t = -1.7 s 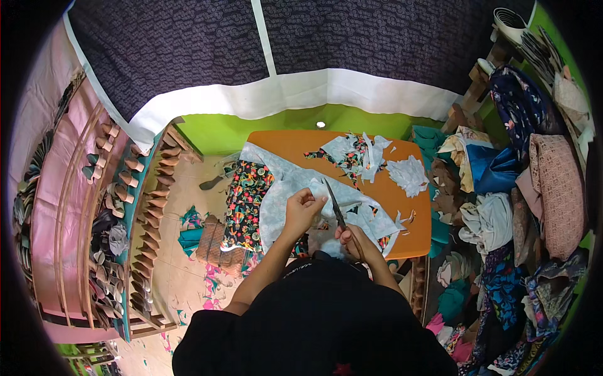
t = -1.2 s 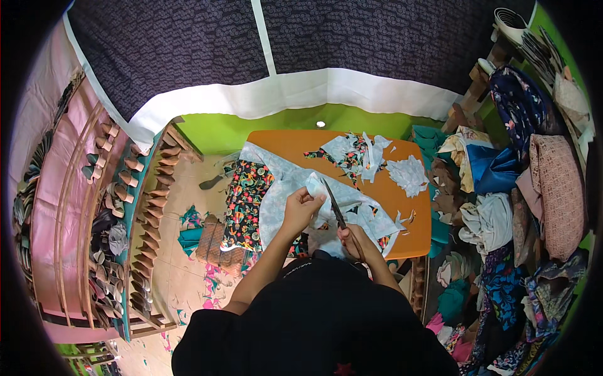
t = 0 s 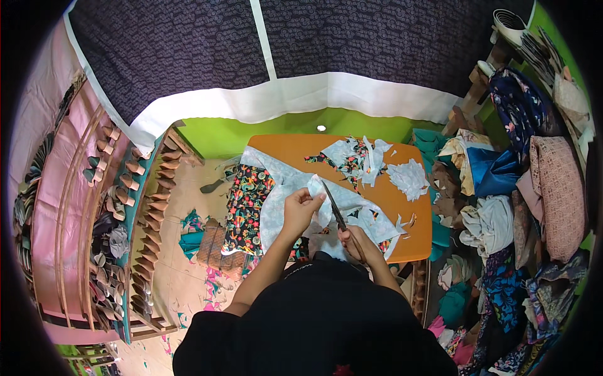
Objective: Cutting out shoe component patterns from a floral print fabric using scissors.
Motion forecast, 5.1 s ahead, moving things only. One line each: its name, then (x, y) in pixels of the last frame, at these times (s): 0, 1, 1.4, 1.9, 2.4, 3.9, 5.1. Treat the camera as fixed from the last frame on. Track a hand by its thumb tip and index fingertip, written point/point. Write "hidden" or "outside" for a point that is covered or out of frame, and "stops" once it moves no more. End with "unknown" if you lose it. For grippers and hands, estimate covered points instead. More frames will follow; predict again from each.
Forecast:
small pale fabric cutout: (318, 194) (323, 199) (323, 197) (322, 199) (322, 204) (328, 209) (326, 209)
left hand: (323, 195)/(320, 196) (325, 197)/(316, 205) (326, 198)/(323, 201) (326, 202)/(323, 201) (325, 202)/(316, 209) (327, 199)/(324, 205) (327, 200)/(323, 207)

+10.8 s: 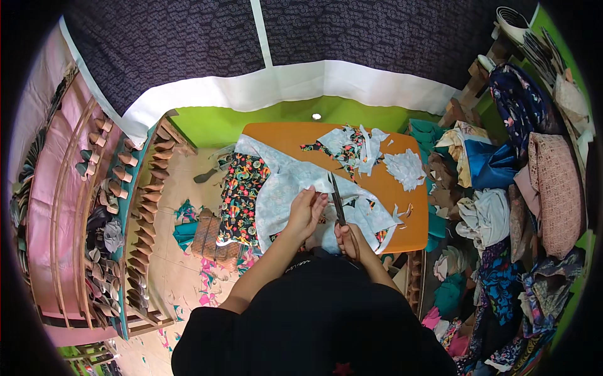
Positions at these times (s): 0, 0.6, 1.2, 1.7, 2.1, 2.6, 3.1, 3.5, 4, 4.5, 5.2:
left hand: (311, 186)/(314, 191) (322, 189)/(308, 186) stops

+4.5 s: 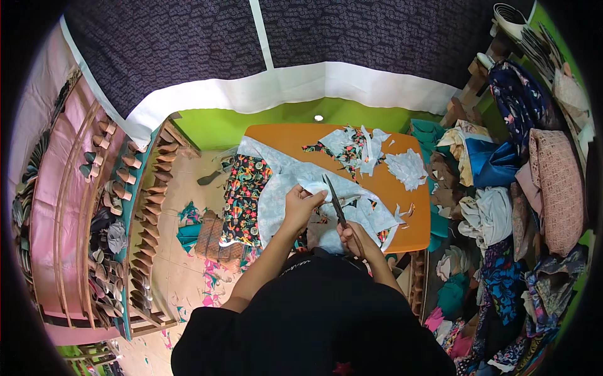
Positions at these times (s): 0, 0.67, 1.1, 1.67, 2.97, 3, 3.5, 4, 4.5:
large floral fabric sheet with pale reverse side: (285, 190) (284, 190) (285, 190) (293, 193) (293, 193) (293, 193) (293, 193) (293, 193) (297, 197)
small pale fabric cutout: (314, 187) (314, 187) (313, 186) (317, 183) (336, 189) (337, 190) (382, 194) (407, 174) (406, 168)
left hand: (324, 192)/(318, 187) (325, 192)/(319, 186) (325, 192)/(319, 186) (328, 198)/(320, 179) (324, 186)/(330, 184) (329, 188)/(334, 185) (368, 198)/(367, 196) (353, 171)/(350, 165) (268, 225)/(254, 220)
right hand: (344, 230)/(344, 235) (339, 226)/(345, 234) (339, 227)/(345, 234) (345, 226)/(343, 230) (359, 212)/(360, 210) (358, 207)/(359, 206) (395, 196)/(397, 197) (414, 179)/(421, 178) (348, 222)/(357, 212)

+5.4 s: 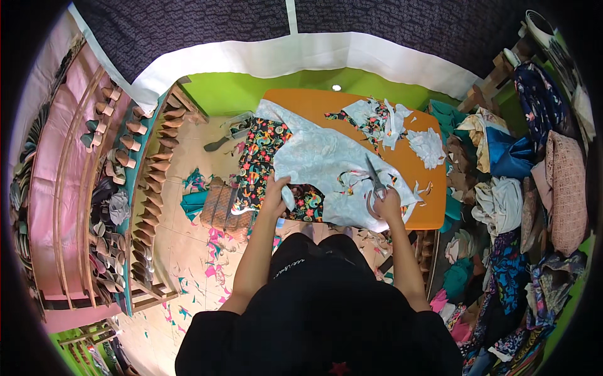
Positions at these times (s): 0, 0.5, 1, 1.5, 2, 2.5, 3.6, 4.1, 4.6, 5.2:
large metal scissors: (378, 185) (361, 166) (339, 180) (343, 185) (359, 198) (357, 199) (347, 226) (337, 231) (327, 234) (318, 225)
left hand: (283, 174)/(287, 170) (281, 190)/(280, 190) (277, 179)/(282, 175) (288, 187)/(256, 160) (289, 172)/(271, 160) (300, 182)/(300, 175) (302, 215)/(279, 196) (291, 216)/(289, 202) (295, 224)/(294, 213) (301, 201)/(302, 195)
right hand: (381, 198)/(386, 194) (345, 176)/(347, 175) (325, 185)/(324, 193) (316, 191)/(320, 191) (331, 206)/(339, 206) (337, 211)/(346, 211) (362, 230)/(352, 253) (347, 235)/(342, 259) (338, 238)/(328, 259) (326, 233)/(312, 249)

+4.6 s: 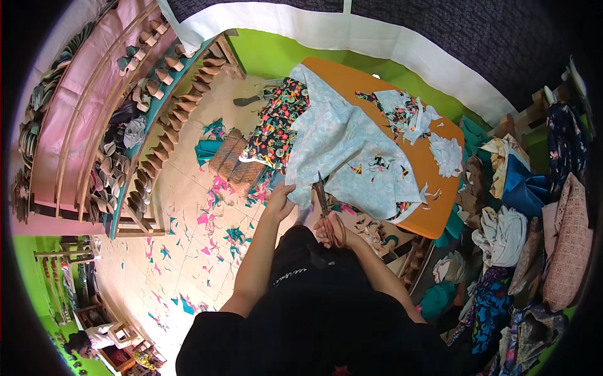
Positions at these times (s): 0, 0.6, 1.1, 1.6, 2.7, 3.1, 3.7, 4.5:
large metal scissors: (323, 206) (316, 193) (312, 188) (315, 191) stops
left hand: (293, 183)/(296, 174) (306, 162)/(309, 158) (309, 176)/(308, 170) (312, 179)/(311, 173) (317, 165)/(317, 159) (315, 169)/(314, 161) stops
right hand: (332, 209)/(315, 230) (321, 201)/(303, 214) (314, 197)/(294, 207) (313, 200)/(302, 213) (316, 200)/(304, 213) (324, 201)/(307, 210) (326, 210)/(305, 213) (323, 207)/(305, 214)

